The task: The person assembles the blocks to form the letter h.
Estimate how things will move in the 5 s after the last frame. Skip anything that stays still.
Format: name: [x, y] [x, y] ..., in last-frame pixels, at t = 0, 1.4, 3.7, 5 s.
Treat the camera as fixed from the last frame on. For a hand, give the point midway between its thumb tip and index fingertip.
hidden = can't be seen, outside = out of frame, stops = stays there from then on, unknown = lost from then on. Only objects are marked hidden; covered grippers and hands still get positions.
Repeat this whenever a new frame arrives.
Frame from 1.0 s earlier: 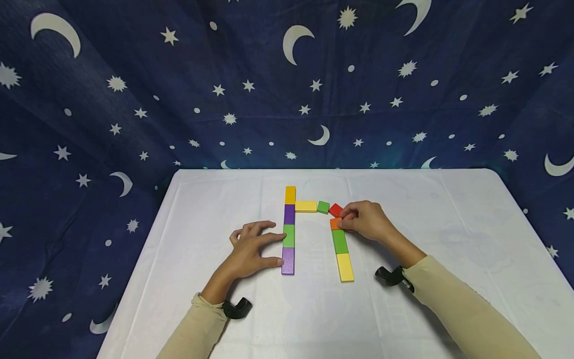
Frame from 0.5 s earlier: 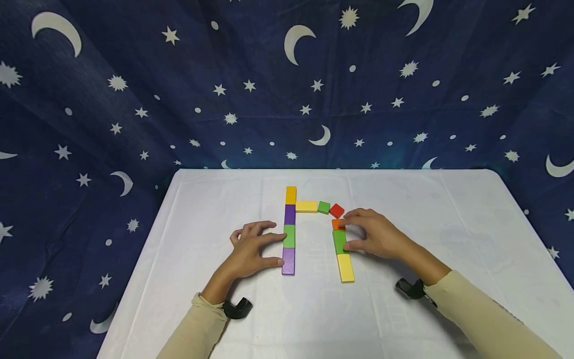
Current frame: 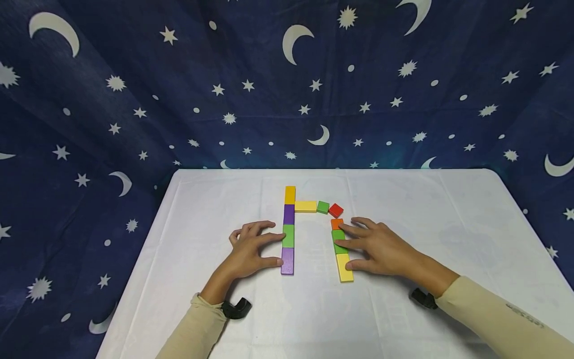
right hand: [342, 257] [344, 256] [346, 237] [345, 255]

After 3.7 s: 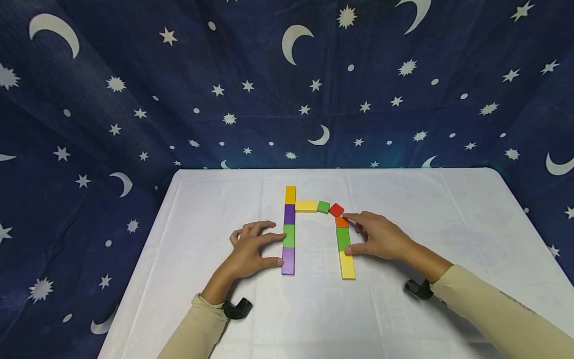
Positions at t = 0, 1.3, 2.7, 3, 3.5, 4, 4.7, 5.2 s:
right hand: [347, 237] [346, 254] [351, 224] [355, 252] [357, 260] [355, 251] [355, 259] [354, 260]

